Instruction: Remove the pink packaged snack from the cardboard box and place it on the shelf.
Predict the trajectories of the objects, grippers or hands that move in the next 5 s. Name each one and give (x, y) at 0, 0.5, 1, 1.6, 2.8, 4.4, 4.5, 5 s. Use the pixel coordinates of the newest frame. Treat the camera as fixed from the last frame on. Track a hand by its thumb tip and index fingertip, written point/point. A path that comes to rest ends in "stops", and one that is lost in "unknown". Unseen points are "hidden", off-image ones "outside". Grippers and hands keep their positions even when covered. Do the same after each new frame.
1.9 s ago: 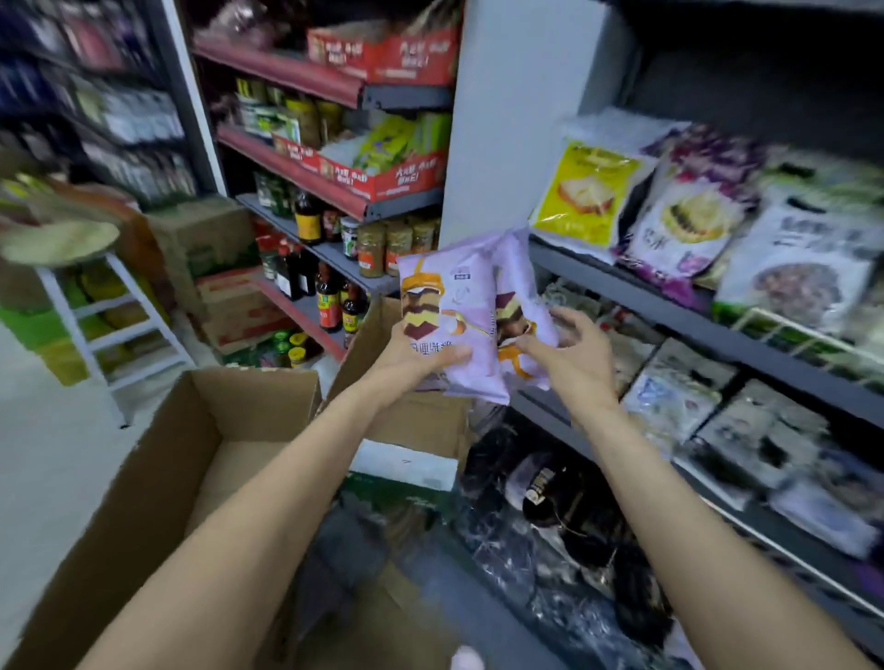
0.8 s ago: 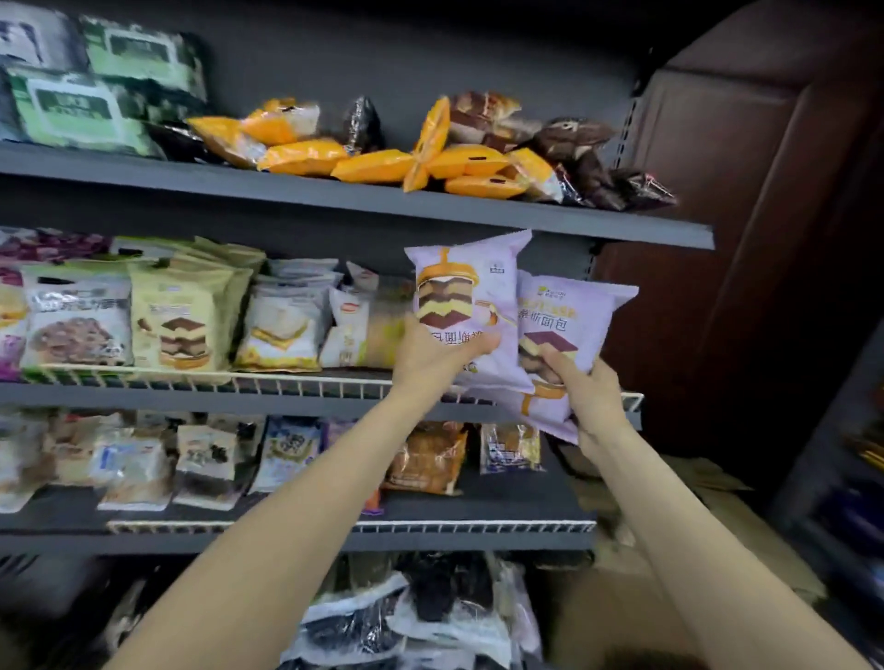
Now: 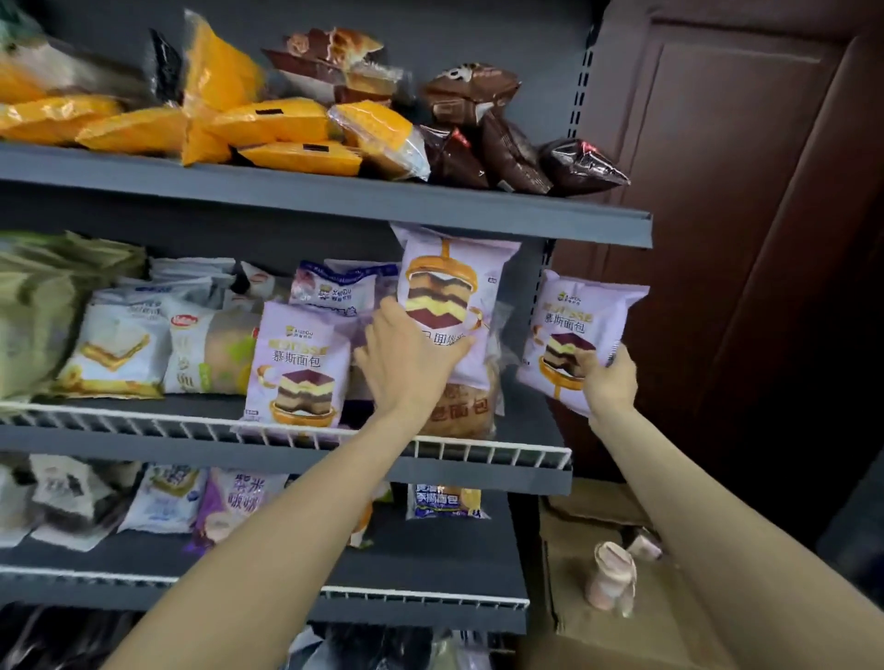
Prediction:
lilac mousse bread packet: (577, 338) (515, 323) (504, 329) (527, 290) stops
lilac mousse bread packet: (447, 297) (453, 295) (466, 299) (572, 319) (522, 321) hidden hidden hidden
left hand: (479, 329)/(396, 303) (488, 314)/(407, 284) (496, 315)/(416, 284) (549, 327)/(502, 270) (520, 357)/(482, 318) outside outside outside
right hand: (583, 351)/(589, 346) (554, 324)/(550, 320) (520, 356)/(559, 335) (577, 300)/(577, 301) (512, 328)/(546, 322) outside outside outside

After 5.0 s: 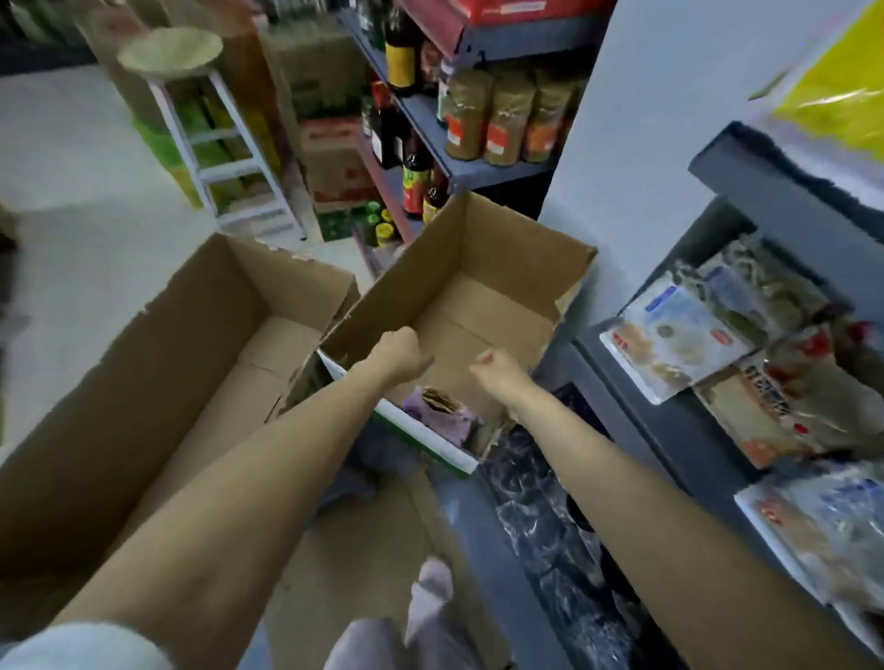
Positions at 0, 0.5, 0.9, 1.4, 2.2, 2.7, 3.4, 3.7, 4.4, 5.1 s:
lilac mousse bread packet: (441, 413) (431, 396) (457, 302) outside hidden hidden hidden hidden hidden hidden
left hand: (429, 356)/(412, 364) (416, 363)/(410, 368) (441, 315)/(427, 270) outside unknown
right hand: (467, 366)/(467, 361) (443, 393)/(442, 390) (476, 317)/(480, 285) outside unknown

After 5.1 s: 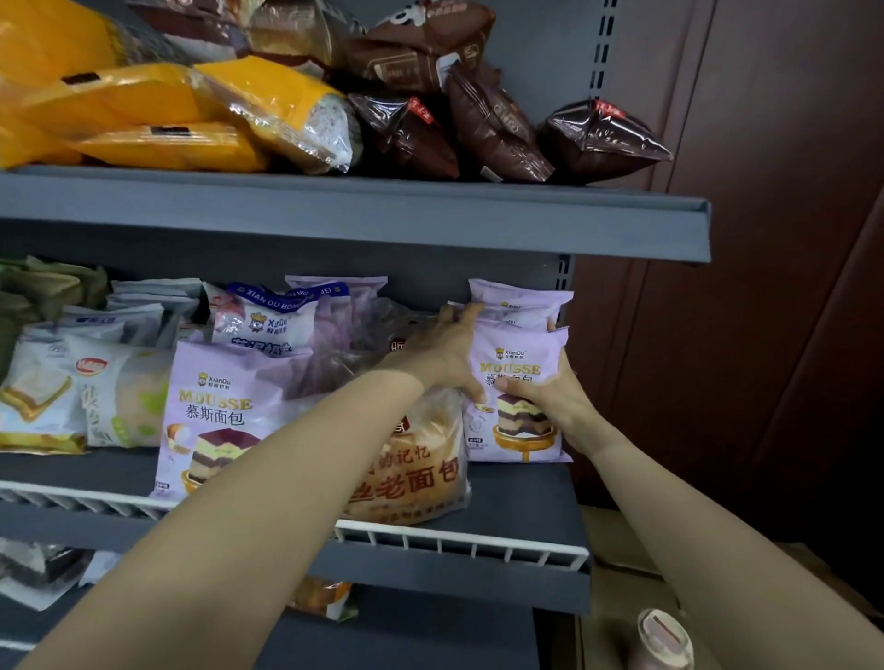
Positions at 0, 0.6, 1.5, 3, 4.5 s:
lilac mousse bread packet: (517, 392) (520, 384) (547, 386) (543, 381) (543, 381)
clear bag of golden bread: (407, 463) (407, 463) (386, 451) (372, 442) (372, 442)
left hand: (481, 403)/(480, 299) (509, 365)/(470, 299) (431, 390)/(411, 357) (407, 331)/(405, 334) (204, 485)/(184, 421)
right hand: (493, 388)/(521, 348) (510, 433)/(542, 366) (491, 386)/(475, 326) (398, 354)/(410, 349) (234, 461)/(240, 343)

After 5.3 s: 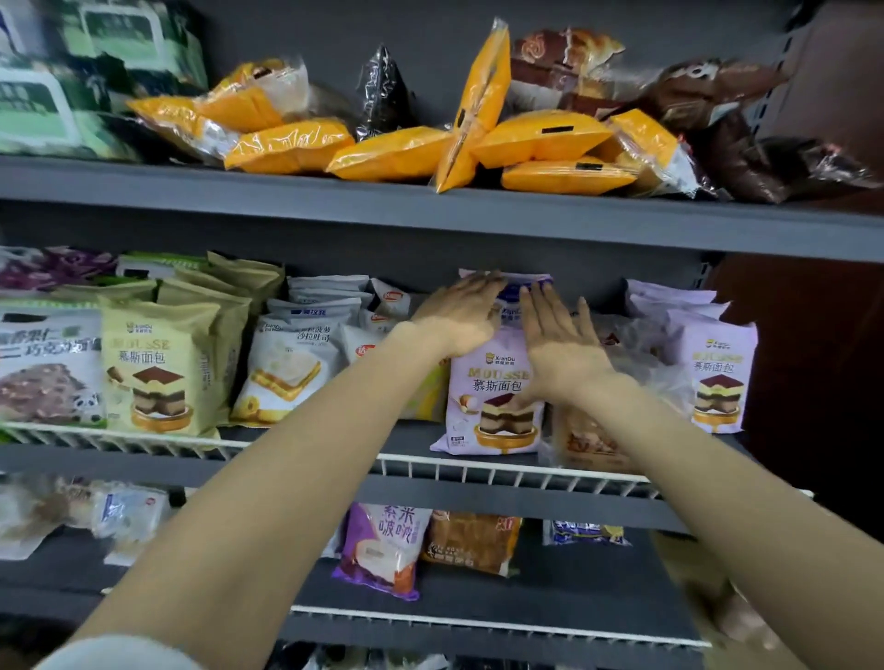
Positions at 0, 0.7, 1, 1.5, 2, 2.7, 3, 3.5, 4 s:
lilac mousse bread packet: (495, 392) (491, 395) (493, 393) (525, 394) stops
pineapple bread packet: (391, 370) (391, 370) (408, 378) (398, 376) (394, 369) (391, 365) stops
white sandwich toast packet: (287, 373) (287, 373) (287, 373) (287, 373) (287, 373) (287, 373) (287, 373) (301, 373) (313, 348)
left hand: (496, 308)/(504, 273) (489, 303)/(489, 321) (429, 299)/(428, 297) (383, 409)/(398, 324) (376, 372)/(382, 317) (368, 384)/(375, 306) (380, 302)/(388, 292) (289, 410)/(316, 340) (300, 376)/(315, 317)
right hand: (503, 401)/(529, 285) (504, 382)/(522, 322) (477, 384)/(480, 289) (446, 366)/(442, 342) (415, 359)/(426, 373) (382, 381)/(400, 324) (378, 385)/(398, 338) (384, 380)/(381, 306) (386, 368)/(378, 323)

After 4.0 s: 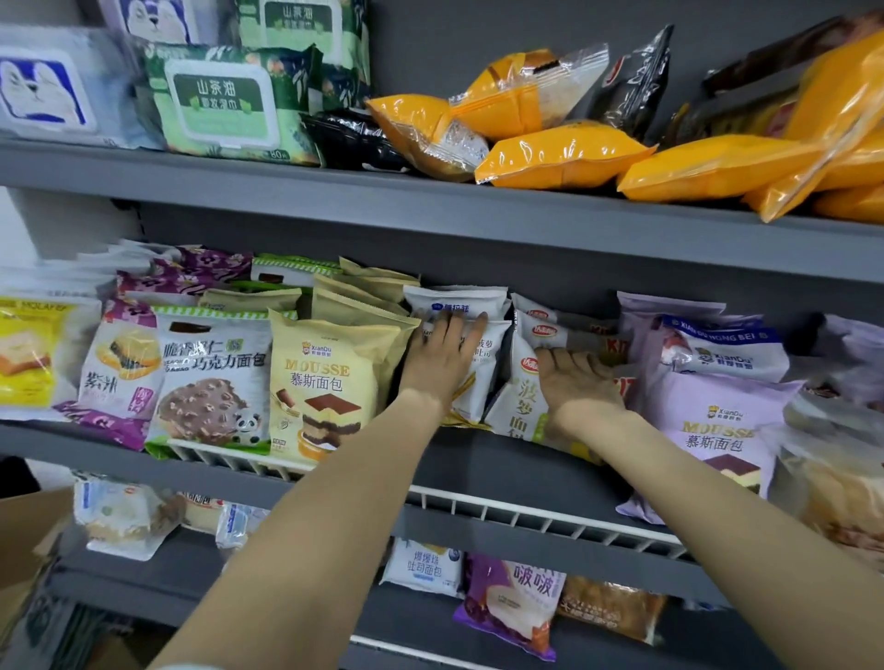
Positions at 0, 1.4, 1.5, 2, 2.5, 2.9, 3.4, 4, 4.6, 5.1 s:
pale yellow mousse bread packet: (329, 391) (329, 391) (329, 391) (327, 390) (288, 381) (297, 378) (308, 386) (312, 380) (292, 377) (316, 390)
white and green chocolate bread packet: (210, 381) (210, 381) (210, 381) (210, 381) (160, 366) (211, 383) (206, 373) (197, 367) (194, 365) (186, 368)
left hand: (448, 403)/(464, 337) (460, 347)/(470, 307) (426, 346)/(430, 317) (329, 432)/(308, 301) (285, 409)/(263, 282) (201, 402)/(193, 302) (196, 405)/(240, 305) (195, 396)/(240, 294) (209, 392)/(226, 289) (208, 386)/(245, 310)
right hand: (556, 405)/(541, 350) (477, 366)/(476, 292) (451, 355)/(447, 292) (312, 398)/(385, 326) (283, 401)/(291, 290) (288, 394)/(288, 295) (309, 414)/(297, 311) (308, 436)/(294, 317) (259, 372)/(269, 285) (256, 371)/(317, 309)

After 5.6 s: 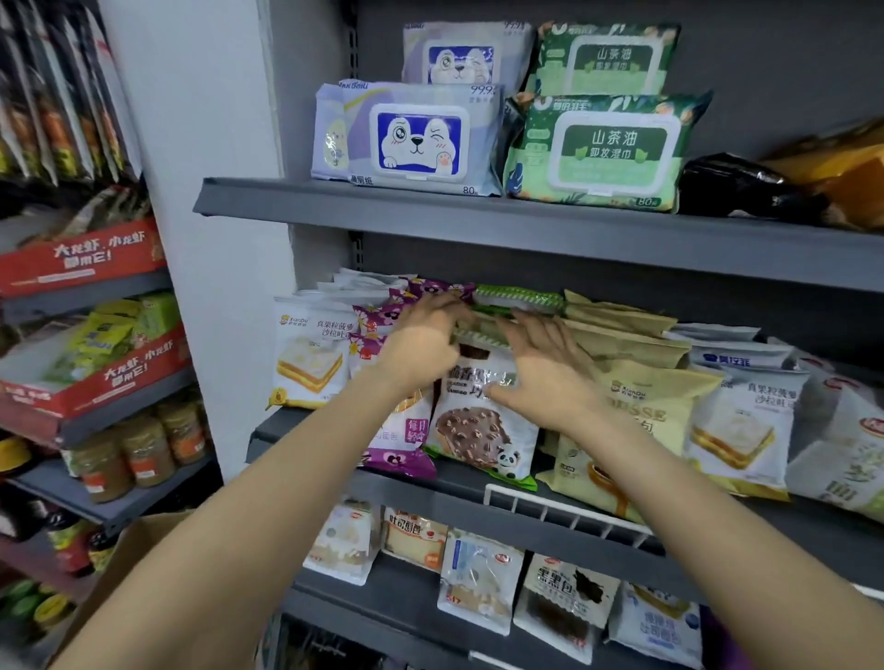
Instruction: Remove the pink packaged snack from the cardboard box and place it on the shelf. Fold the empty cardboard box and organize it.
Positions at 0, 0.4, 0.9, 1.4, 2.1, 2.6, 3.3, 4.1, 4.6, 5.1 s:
purple and white rice bread packet: (396, 403) (401, 396) (392, 383) (395, 374) (387, 374) (392, 381) (389, 382) (388, 382) hidden hidden
white sandwich toast packet: (312, 354) (312, 354) (298, 350) (317, 351) (298, 340) (317, 346) (331, 357) (333, 350) (333, 350) hidden
small white and green cardboard box: (138, 560) (138, 560) (138, 560) (138, 560) (138, 560) (138, 560) (138, 560) (138, 560) (125, 644) (123, 620)
left hand: (453, 333)/(473, 308) (384, 431)/(393, 323) (368, 398)/(337, 290) (342, 382)/(283, 300) (369, 351)/(381, 285) (365, 334)/(363, 280) (361, 297)/(373, 277) (209, 428)/(209, 435) (109, 633)/(94, 619) (64, 651)/(73, 628)
right hand: (482, 379)/(494, 307) (416, 402)/(416, 315) (407, 402)/(388, 314) (394, 403)/(387, 318) (381, 396)/(391, 296) (381, 392)/(408, 298) (360, 365)/(402, 296) (215, 454)/(214, 458) (229, 625)/(228, 583) (256, 579)/(245, 545)

